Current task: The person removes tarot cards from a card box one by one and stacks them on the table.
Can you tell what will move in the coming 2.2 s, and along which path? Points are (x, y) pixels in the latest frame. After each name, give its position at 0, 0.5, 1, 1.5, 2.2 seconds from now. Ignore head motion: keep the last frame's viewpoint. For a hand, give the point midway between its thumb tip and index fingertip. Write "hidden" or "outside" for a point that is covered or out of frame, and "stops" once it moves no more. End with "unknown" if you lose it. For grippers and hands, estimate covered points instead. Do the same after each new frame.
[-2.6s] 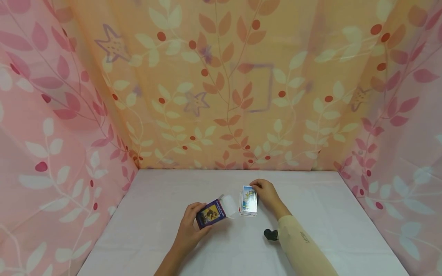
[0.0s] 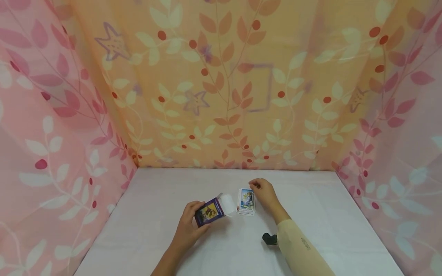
right hand: (250, 186) (252, 188) (254, 193) (256, 196) (260, 201)

